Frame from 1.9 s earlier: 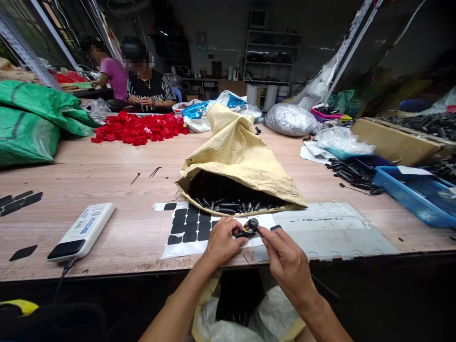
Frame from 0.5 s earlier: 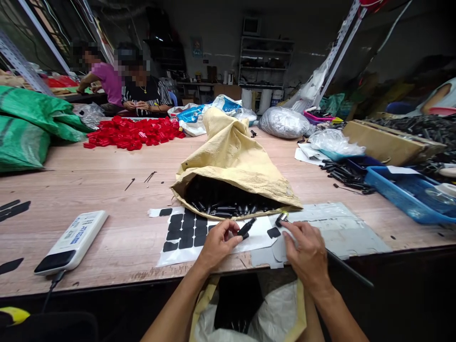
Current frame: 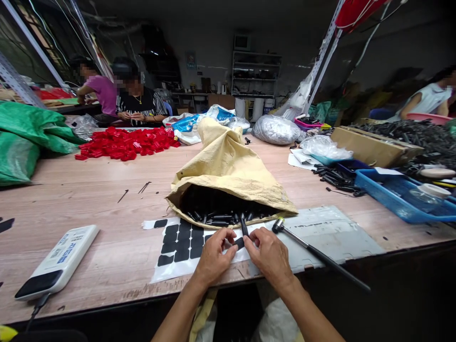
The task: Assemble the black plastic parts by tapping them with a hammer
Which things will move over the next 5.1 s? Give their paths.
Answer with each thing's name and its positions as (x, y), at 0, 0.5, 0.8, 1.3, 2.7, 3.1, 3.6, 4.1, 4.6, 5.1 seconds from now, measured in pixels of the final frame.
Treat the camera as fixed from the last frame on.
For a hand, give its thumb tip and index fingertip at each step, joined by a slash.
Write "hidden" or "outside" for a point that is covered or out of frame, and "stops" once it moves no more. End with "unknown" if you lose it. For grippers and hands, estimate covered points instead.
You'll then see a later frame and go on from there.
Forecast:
small hammer with black handle: (318, 254) (318, 254) (318, 254) (318, 254) (320, 255) (319, 255) (293, 268) (290, 262) (311, 260) (315, 246)
black plastic part: (242, 238) (243, 246) (243, 247) (242, 250) hidden hidden hidden hidden hidden hidden
black plastic part: hidden hidden hidden hidden (217, 209) (240, 243) stops
left hand: (234, 247)/(237, 238) (238, 249)/(243, 244) (239, 250)/(244, 242) (236, 252)/(242, 250) (216, 211)/(216, 208) (239, 248)/(242, 243) (238, 250)/(239, 244) (238, 250)/(239, 245) (238, 249)/(239, 245) (236, 239)/(238, 248)
right hand: (248, 237)/(253, 242) (249, 250)/(249, 245) (246, 253)/(250, 251) (244, 251)/(248, 258) (289, 237)/(291, 230) (290, 237)/(289, 234) (266, 245)/(260, 236) (263, 243)/(253, 231) (281, 235)/(275, 225) (288, 232)/(283, 226)

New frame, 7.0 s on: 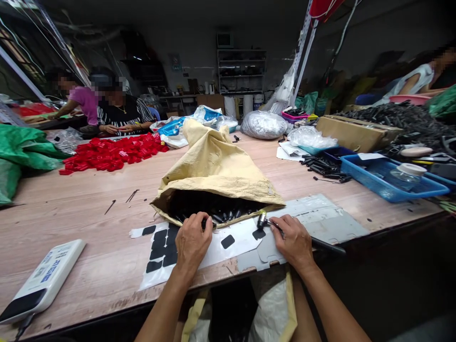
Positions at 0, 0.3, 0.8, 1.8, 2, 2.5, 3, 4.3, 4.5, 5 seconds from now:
small hammer with black handle: (301, 237) (301, 236) (289, 247) (275, 253) (287, 248) (305, 236) stops
black plastic part: (209, 223) (229, 238) (228, 241) (227, 243) (229, 242) (227, 243) (242, 275) hidden hidden hidden
black plastic part: hidden hidden hidden hidden hidden hidden hidden (221, 232) (228, 241) (227, 243)
left hand: (210, 219)/(209, 221) (227, 240)/(230, 230) (228, 245)/(231, 240) (229, 246)/(233, 241) (229, 246)/(232, 239) (224, 248)/(228, 241) (238, 284)/(243, 276) (223, 236)/(222, 232) (230, 245)/(229, 240) (229, 247)/(229, 242)
right hand: (274, 225)/(271, 220) (274, 225)/(271, 220) (265, 230)/(258, 222) (252, 241)/(242, 233) (261, 232)/(254, 223) (278, 223)/(274, 218) stops

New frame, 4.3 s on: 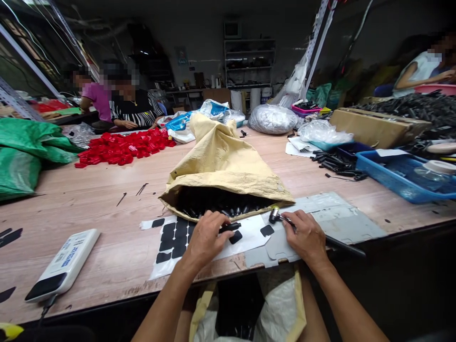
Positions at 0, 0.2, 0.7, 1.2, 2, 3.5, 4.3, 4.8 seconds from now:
small hammer with black handle: (317, 235) (316, 235) (317, 236) (290, 251) (284, 256) (315, 235) stops
black plastic part: (229, 227) (235, 236) (234, 238) (234, 239) (232, 239) (256, 300) hidden hidden
left hand: (230, 231)/(229, 228) (237, 240)/(236, 236) (237, 243)/(236, 237) (236, 243)/(236, 238) (235, 243)/(237, 239) (252, 310)/(256, 299) (220, 214)/(224, 209) (230, 229)/(230, 224)
right hand: (286, 221)/(283, 216) (286, 221)/(283, 216) (287, 220)/(283, 215) (265, 234)/(256, 224) (258, 240)/(248, 231) (286, 223)/(282, 217) stops

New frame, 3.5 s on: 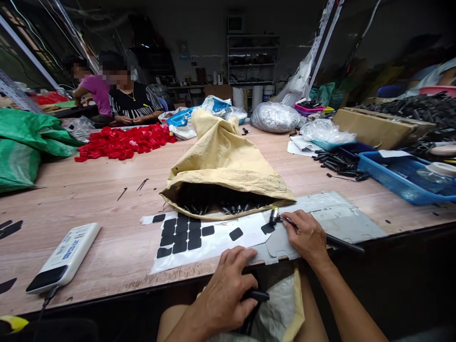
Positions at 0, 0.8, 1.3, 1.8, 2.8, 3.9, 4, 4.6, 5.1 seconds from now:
small hammer with black handle: (316, 234) (316, 232) (316, 233) (317, 235) (285, 248) (315, 232) stops
black plastic part: hidden hidden (229, 222) (234, 234) (233, 234) (236, 232) (237, 233) (235, 234) (239, 232)
left hand: (252, 305)/(256, 295) (221, 211)/(225, 206) (231, 225)/(231, 221) (235, 238)/(236, 233) (236, 237)/(237, 233) (235, 235)/(238, 232) (236, 235)/(239, 232) (230, 239)/(236, 236) (233, 235)/(238, 231)
right hand: (287, 221)/(283, 215) (287, 221)/(283, 216) (287, 221)/(283, 216) (288, 220)/(282, 214) (258, 233)/(249, 225) (241, 237)/(241, 233) (241, 236)/(241, 236) (239, 235)/(240, 241) (237, 236)/(240, 235)

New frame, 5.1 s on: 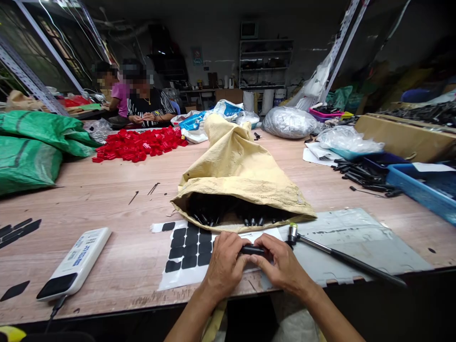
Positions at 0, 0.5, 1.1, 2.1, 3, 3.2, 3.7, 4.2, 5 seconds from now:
small hammer with black handle: (343, 257) (343, 257) (343, 257) (343, 257) (343, 257) (343, 257) (343, 257) (343, 257) (328, 277)
black plastic part: (254, 250) (251, 250) (250, 248) (250, 247) (252, 250) (251, 249) (265, 322) hidden hidden
black plastic part: hidden hidden hidden hidden hidden hidden hidden (224, 218) (248, 252)
left hand: (247, 253)/(252, 248) (248, 255)/(253, 245) (246, 253)/(249, 250) (240, 250)/(245, 248) (242, 251)/(248, 249) (243, 251)/(248, 249) (233, 239)/(234, 221) (227, 224)/(226, 218) (250, 257)/(251, 250)
right hand: (252, 255)/(255, 254) (254, 251)/(251, 252) (253, 249)/(253, 254) (250, 248)/(258, 256) (249, 250)/(252, 255) (250, 250)/(256, 258) (278, 324)/(280, 326) (284, 317)/(273, 312) (301, 256)/(293, 249)

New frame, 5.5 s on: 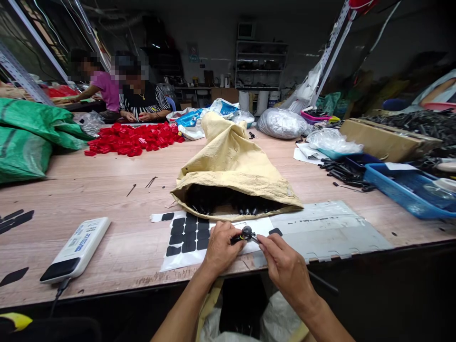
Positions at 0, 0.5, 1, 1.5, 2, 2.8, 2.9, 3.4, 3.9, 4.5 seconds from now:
small hammer with black handle: (288, 259) (306, 255) (326, 239) (327, 239) (327, 238) (327, 238) (327, 238) (328, 238) (331, 242) (291, 256)
black plastic part: (240, 237) (244, 236) (245, 235) (260, 267) hidden hidden hidden hidden hidden hidden
black plastic part: hidden hidden hidden hidden hidden hidden hidden (246, 225) (245, 235) (242, 236)
left hand: (244, 240)/(247, 237) (244, 240)/(246, 234) (241, 231)/(242, 240) (255, 266)/(255, 269) (239, 216)/(247, 214) (239, 211)/(244, 211) (237, 211)/(246, 209) (248, 228)/(247, 224) (246, 239)/(246, 234) (246, 240)/(243, 238)
right hand: (268, 245)/(258, 234) (283, 239)/(276, 229) (302, 227)/(298, 223) (301, 227)/(297, 221) (301, 227)/(297, 222) (301, 227)/(297, 222) (301, 227)/(297, 222) (300, 228)/(297, 222) (306, 225)/(300, 218) (272, 244)/(258, 231)

